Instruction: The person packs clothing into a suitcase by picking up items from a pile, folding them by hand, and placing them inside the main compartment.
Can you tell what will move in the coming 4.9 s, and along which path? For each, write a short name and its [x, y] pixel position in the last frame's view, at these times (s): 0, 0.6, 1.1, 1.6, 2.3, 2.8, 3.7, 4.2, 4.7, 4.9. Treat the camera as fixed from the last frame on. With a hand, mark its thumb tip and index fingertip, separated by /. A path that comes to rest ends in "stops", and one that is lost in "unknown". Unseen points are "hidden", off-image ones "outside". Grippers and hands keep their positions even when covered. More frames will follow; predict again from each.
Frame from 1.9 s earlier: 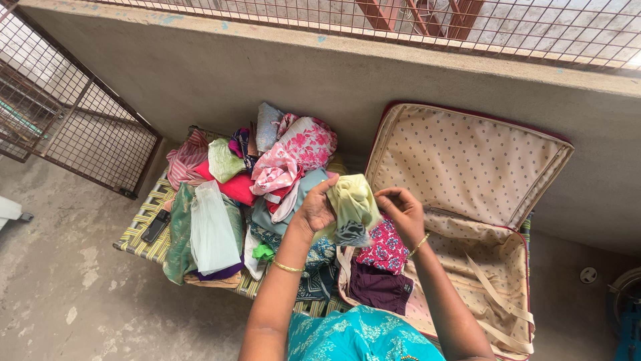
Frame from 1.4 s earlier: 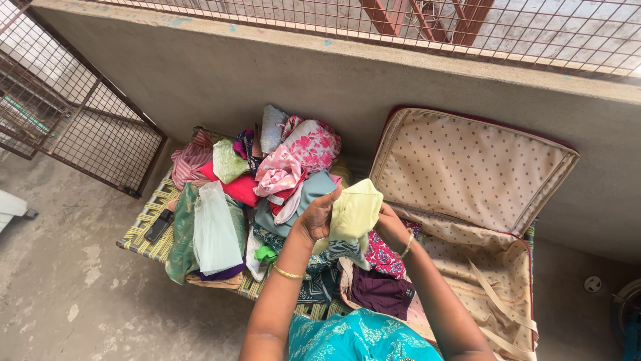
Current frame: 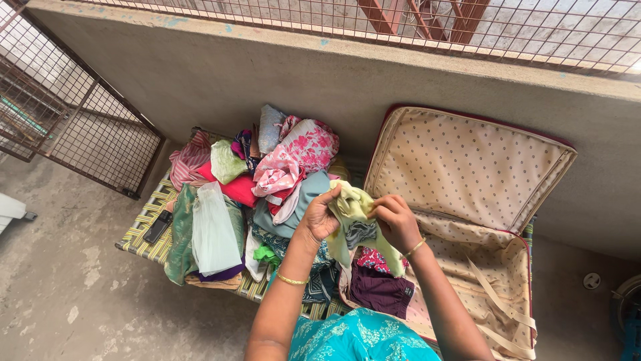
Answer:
light yellow printed T-shirt: [358, 218] [355, 207] [368, 211] [366, 209] [372, 216] [381, 210] [362, 219] [378, 211] [374, 215] [374, 221]
left hand: [338, 186]/[349, 187] [355, 200]/[365, 192] [339, 187]/[345, 187] [353, 195]/[349, 177] [340, 215]/[342, 205] [339, 213]/[339, 199] [350, 211]/[348, 199] [345, 206]/[350, 209] [325, 192]/[319, 185] [337, 198]/[334, 195]
right hand: [377, 216]/[371, 215] [372, 202]/[372, 199] [406, 188]/[412, 176] [405, 186]/[412, 171] [385, 195]/[388, 191] [407, 179]/[406, 179] [362, 195]/[359, 191] [384, 187]/[378, 183] [392, 187]/[383, 185] [403, 189]/[390, 182]

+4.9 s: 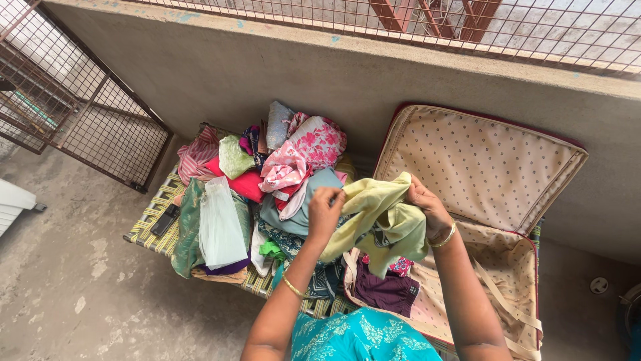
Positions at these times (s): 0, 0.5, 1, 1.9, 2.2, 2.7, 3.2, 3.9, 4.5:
light yellow printed T-shirt: [381, 219] [388, 213] [377, 210] [381, 221] [381, 230] [373, 215] [357, 188] [343, 216] [359, 214]
left hand: [343, 195]/[340, 192] [337, 183]/[341, 181] [328, 179]/[331, 176] [370, 202]/[366, 186] [374, 208]/[373, 197] [332, 191]/[321, 189] [304, 161]/[303, 156] [304, 207]/[301, 203] [332, 180]/[325, 172]
right hand: [410, 187]/[397, 180] [412, 192]/[399, 188] [398, 195]/[396, 171] [382, 198]/[385, 193] [383, 203]/[386, 197] [417, 213]/[418, 187] [420, 154]/[403, 141] [393, 198]/[389, 191] [372, 170]/[378, 169]

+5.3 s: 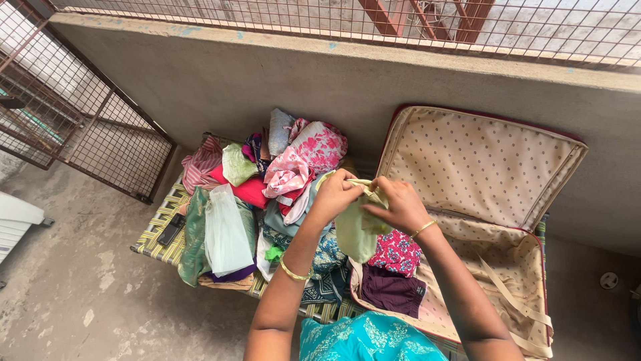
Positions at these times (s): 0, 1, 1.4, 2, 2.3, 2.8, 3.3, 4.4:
light yellow printed T-shirt: [358, 217] [375, 225] [383, 202] [368, 220] [373, 212] [367, 207] [389, 207] [440, 241]
left hand: [360, 187]/[354, 183] [359, 173]/[349, 172] [376, 181]/[366, 180] [308, 173]/[347, 178] [349, 193]/[353, 189] [339, 186]/[334, 178] [352, 194]/[354, 191] [411, 222]/[415, 215]
right hand: [368, 209]/[377, 191] [390, 205]/[386, 170] [414, 182]/[394, 159] [383, 188]/[368, 190] [384, 192]/[375, 194] [384, 201]/[386, 187] [398, 197]/[397, 179] [464, 244]/[472, 239]

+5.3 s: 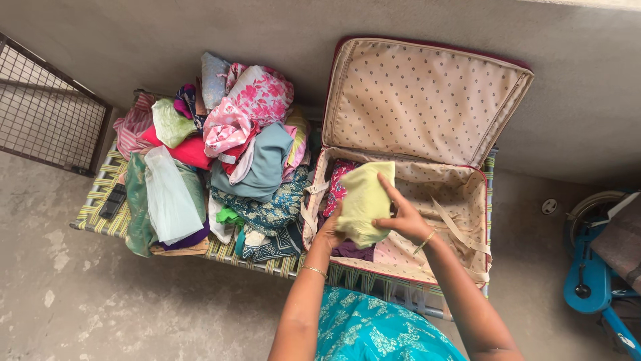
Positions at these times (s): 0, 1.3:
light yellow printed T-shirt: [367, 203] [341, 233]
left hand: [338, 199]/[361, 205] [311, 228]/[307, 216]
right hand: [375, 225]/[380, 175] [364, 263]/[356, 241]

